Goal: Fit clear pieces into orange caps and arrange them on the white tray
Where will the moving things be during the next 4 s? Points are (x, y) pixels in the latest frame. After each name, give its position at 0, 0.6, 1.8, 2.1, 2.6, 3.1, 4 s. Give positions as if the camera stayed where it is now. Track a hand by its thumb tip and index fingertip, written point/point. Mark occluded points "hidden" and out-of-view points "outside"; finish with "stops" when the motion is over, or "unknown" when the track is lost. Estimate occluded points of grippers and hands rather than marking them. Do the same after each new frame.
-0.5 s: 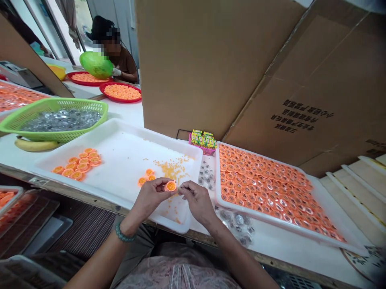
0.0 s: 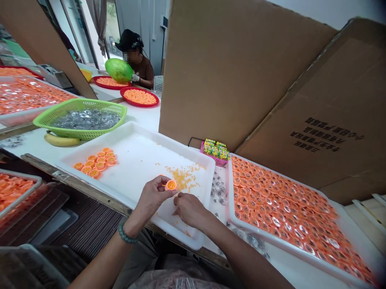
orange cap: (171, 185) (168, 184) (169, 185) (167, 181) (165, 183) (164, 182) (182, 190)
clear round piece: (184, 205) (172, 208) (172, 208) (172, 208) (172, 208) (174, 202) (194, 197)
left hand: (177, 191)/(173, 183) (173, 188)/(169, 184) (177, 190)/(172, 182) (176, 187)/(173, 181) (168, 176)/(167, 177) (169, 176)/(168, 176) (181, 185)/(184, 183)
right hand: (176, 208)/(177, 209) (186, 182)/(181, 183) (181, 175)/(179, 174) (177, 181)/(172, 180) (177, 196)/(173, 195) (179, 206)/(174, 207) (195, 198)/(197, 195)

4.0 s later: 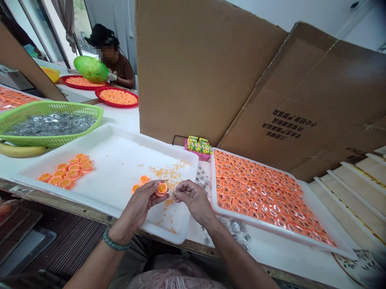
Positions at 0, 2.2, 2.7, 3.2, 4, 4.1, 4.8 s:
orange cap: (162, 189) (257, 178) (252, 180) hidden hidden hidden hidden
orange cap: hidden hidden hidden hidden (148, 188) (149, 187) (159, 183)
right hand: (175, 194)/(177, 191) (258, 175)/(259, 178) (254, 178)/(255, 181) (253, 174)/(252, 173) (148, 192)/(146, 186) (150, 192)/(148, 187) (162, 187)/(155, 181)

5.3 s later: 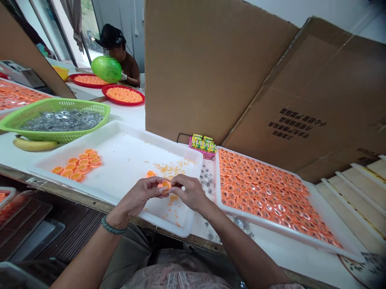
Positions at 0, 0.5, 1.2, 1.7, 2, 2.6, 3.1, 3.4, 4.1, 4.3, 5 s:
orange cap: (165, 185) (164, 187) (163, 183) (164, 184) (163, 183) (158, 179) (159, 178) (160, 179) (161, 179) (163, 180) (164, 183)
clear round piece: hidden hidden (207, 229) (206, 200) (181, 183) (166, 177) (166, 179) (167, 180) (170, 180) (171, 180) (165, 181)
left hand: (166, 188)/(169, 183) (166, 184)/(169, 184) (167, 183)/(168, 177) (167, 182)/(167, 179) (164, 177)/(166, 177) (160, 173)/(159, 173) (160, 174)/(162, 174) (160, 174)/(163, 175) (162, 175)/(164, 175) (163, 176)/(165, 177) (166, 178)/(170, 177)
right hand: (170, 189)/(171, 188) (169, 188)/(165, 190) (209, 228)/(208, 232) (205, 203)/(204, 195) (182, 187)/(181, 177) (167, 177)/(164, 173) (168, 179)/(167, 174) (169, 181)/(167, 175) (171, 177)/(172, 175) (170, 176)/(171, 175) (164, 178)/(167, 179)

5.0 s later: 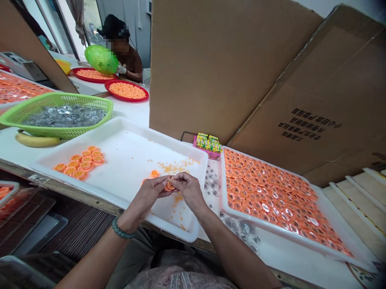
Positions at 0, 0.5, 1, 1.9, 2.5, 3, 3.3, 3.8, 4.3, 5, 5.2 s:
orange cap: (170, 185) (168, 185) (168, 187) (188, 175) (282, 186) hidden hidden hidden hidden hidden hidden
orange cap: hidden hidden hidden (155, 174) (170, 178) (183, 181) (180, 184) (167, 188) (172, 186) (170, 188) (170, 190)
clear round piece: hidden hidden hidden hidden hidden hidden hidden hidden (207, 195) (174, 186) (171, 189)
left hand: (172, 179)/(175, 178) (176, 190)/(172, 172) (175, 192)/(169, 169) (159, 173)/(157, 167) unknown
right hand: (170, 179)/(173, 181) (171, 183)/(173, 182) (170, 185)/(169, 181) (191, 174)/(190, 175) (284, 183)/(286, 189) (284, 181)/(280, 184) (226, 200)/(218, 196) (208, 210)/(200, 209) (210, 198)/(207, 194) (175, 189)/(176, 185) (172, 188)/(173, 186)

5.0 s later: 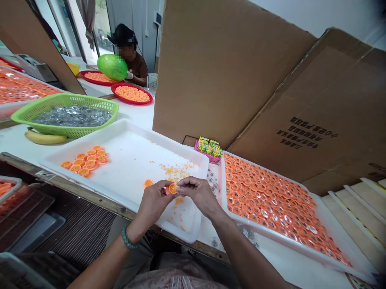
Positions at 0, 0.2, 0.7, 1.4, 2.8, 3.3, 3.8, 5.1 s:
orange cap: (173, 189) (173, 191) (176, 196) (176, 191) (198, 192) (292, 194) hidden hidden
clear round piece: (177, 187) (174, 189) (176, 195) (176, 190) hidden hidden hidden hidden
orange cap: (148, 184) (148, 184) (148, 184) (148, 184) hidden hidden hidden (166, 180)
left hand: (179, 192)/(176, 187) (180, 194)/(178, 188) (179, 200)/(181, 194) (181, 191)/(182, 186) unknown
right hand: (178, 189)/(178, 185) (175, 189)/(175, 187) (175, 190)/(177, 190) (177, 199)/(177, 184) (197, 194)/(201, 191) (297, 187)/(294, 189) (282, 182)/(279, 180) (167, 183)/(163, 177)

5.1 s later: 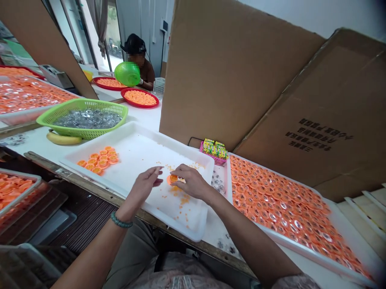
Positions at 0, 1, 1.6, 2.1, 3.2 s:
orange cap: (173, 179) (178, 181) (179, 182) (180, 187) (180, 185)
left hand: (162, 170)/(164, 169) (177, 177)/(182, 178) (178, 178)/(181, 181) (182, 182)/(184, 186) (180, 182)/(182, 179)
right hand: (173, 183)/(169, 176) (181, 185)/(174, 184) (192, 187)/(186, 184) (183, 186)/(178, 189) (186, 186)/(181, 187)

